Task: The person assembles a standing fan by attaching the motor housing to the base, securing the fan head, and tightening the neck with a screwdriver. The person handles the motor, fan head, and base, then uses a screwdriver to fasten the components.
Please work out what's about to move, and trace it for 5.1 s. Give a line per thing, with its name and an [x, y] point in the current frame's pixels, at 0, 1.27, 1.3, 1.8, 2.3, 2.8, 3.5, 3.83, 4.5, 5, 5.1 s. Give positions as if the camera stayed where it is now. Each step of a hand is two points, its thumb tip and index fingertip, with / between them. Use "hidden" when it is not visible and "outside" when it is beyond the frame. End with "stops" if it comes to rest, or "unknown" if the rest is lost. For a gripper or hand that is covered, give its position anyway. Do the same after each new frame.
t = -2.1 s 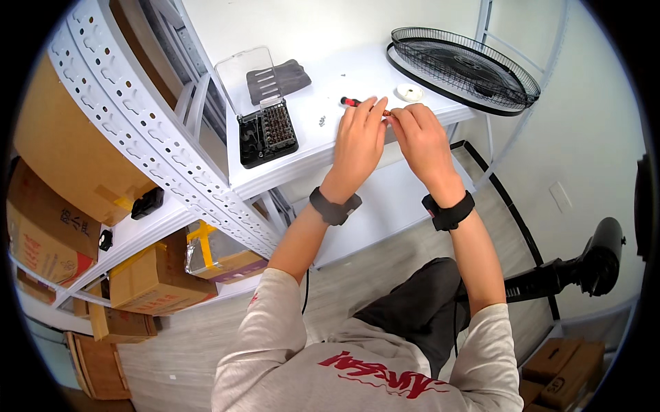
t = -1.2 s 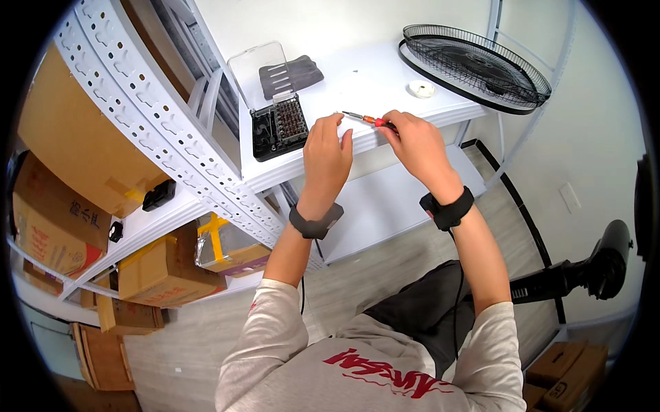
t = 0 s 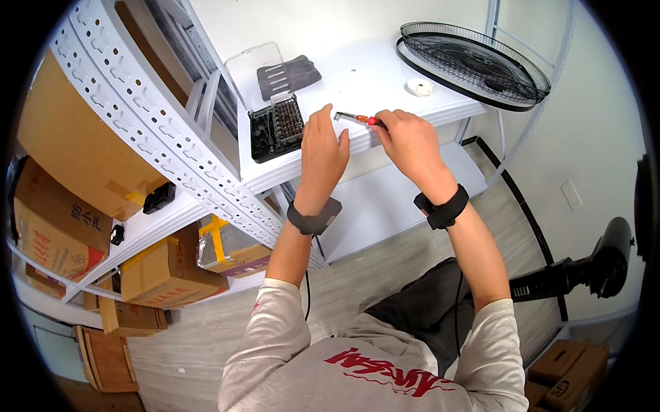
red and black screwdriver: [372, 121] [529, 246] [535, 255] [545, 302] [539, 299] [533, 313] [518, 318] [535, 325] [578, 321] stops
small silver screws: [336, 117] hidden hidden [543, 274] [536, 270] [530, 286] [530, 293] hidden hidden hidden hidden
left hand: [345, 131]/[329, 104] [510, 222]/[514, 224] [514, 228]/[518, 230] [539, 269]/[544, 269] [533, 262]/[535, 263] [529, 281]/[527, 283] [531, 284]/[529, 287] [555, 289]/[551, 295] [609, 205]/[610, 209] [615, 226]/[618, 214] [618, 255]/[630, 231]
right hand: [378, 127]/[385, 126] [529, 255]/[532, 257] [533, 262]/[535, 264] [543, 309]/[547, 307] [536, 307]/[541, 303] [531, 318]/[536, 314] [513, 326]/[520, 322] [529, 334]/[533, 328] [570, 333]/[574, 330] stops

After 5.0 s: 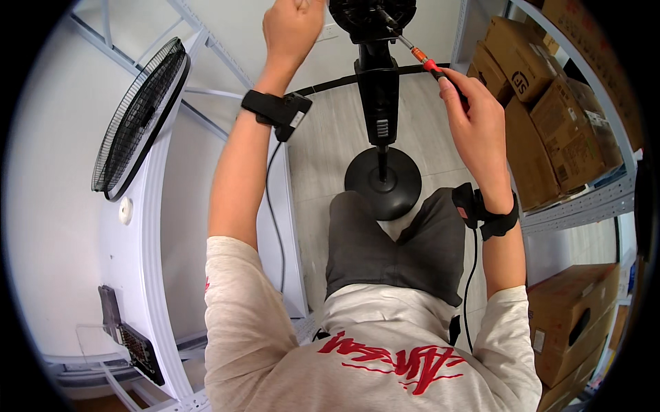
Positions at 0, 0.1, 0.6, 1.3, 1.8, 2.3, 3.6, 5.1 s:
red and black screwdriver: [430, 66] [432, 65] [422, 66] [419, 59] [413, 53] [400, 43] [407, 41] [411, 42]
left hand: outside outside outside outside outside outside outside [389, 31]/[369, 36]
right hand: [444, 83]/[444, 73] [446, 81]/[446, 71] [436, 84]/[435, 72] [432, 78]/[431, 67] [420, 70]/[423, 58] [408, 64]/[413, 32] [426, 59]/[435, 49] [427, 63]/[437, 47]

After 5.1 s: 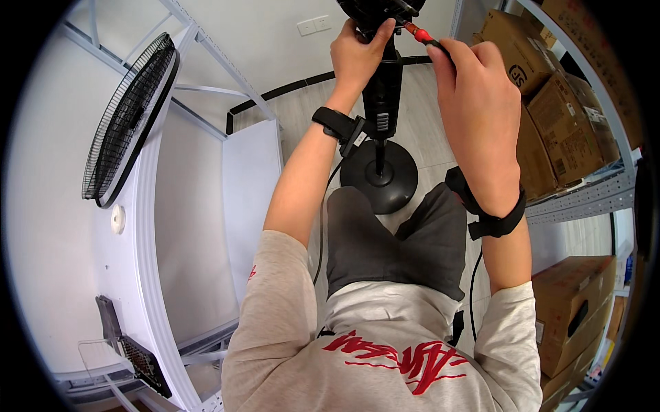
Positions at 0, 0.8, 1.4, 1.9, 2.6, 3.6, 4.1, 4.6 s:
right hand: [439, 59]/[449, 43] [436, 63]/[456, 63] [432, 67]/[451, 64] [432, 63]/[455, 61] [436, 69]/[455, 65] [439, 68]/[457, 66] [436, 65]/[462, 75] [426, 71]/[449, 71]

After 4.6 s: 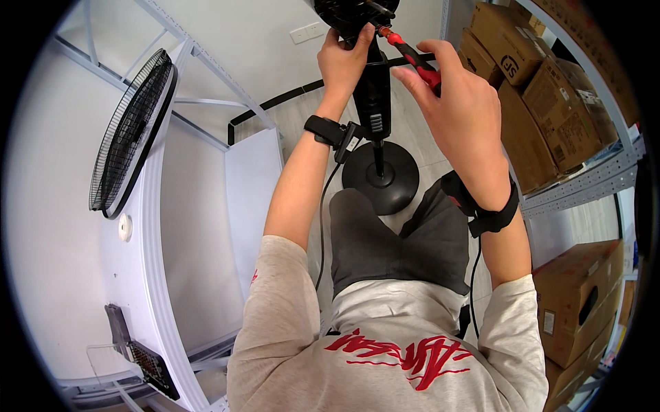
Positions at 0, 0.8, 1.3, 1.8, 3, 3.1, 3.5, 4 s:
red and black screwdriver: [400, 44] [406, 58] [369, 131] [371, 144] [375, 142] stops
left hand: [372, 27]/[353, 33] [371, 50]/[341, 46] [333, 134]/[339, 133] [337, 135]/[344, 138] [336, 128]/[344, 131] [337, 129]/[345, 132] [337, 124]/[345, 128] [340, 123]/[348, 127]
right hand: [406, 67]/[428, 64] [421, 79]/[439, 82] [378, 132]/[388, 134] [379, 146]/[388, 147] [387, 147]/[394, 146] stops

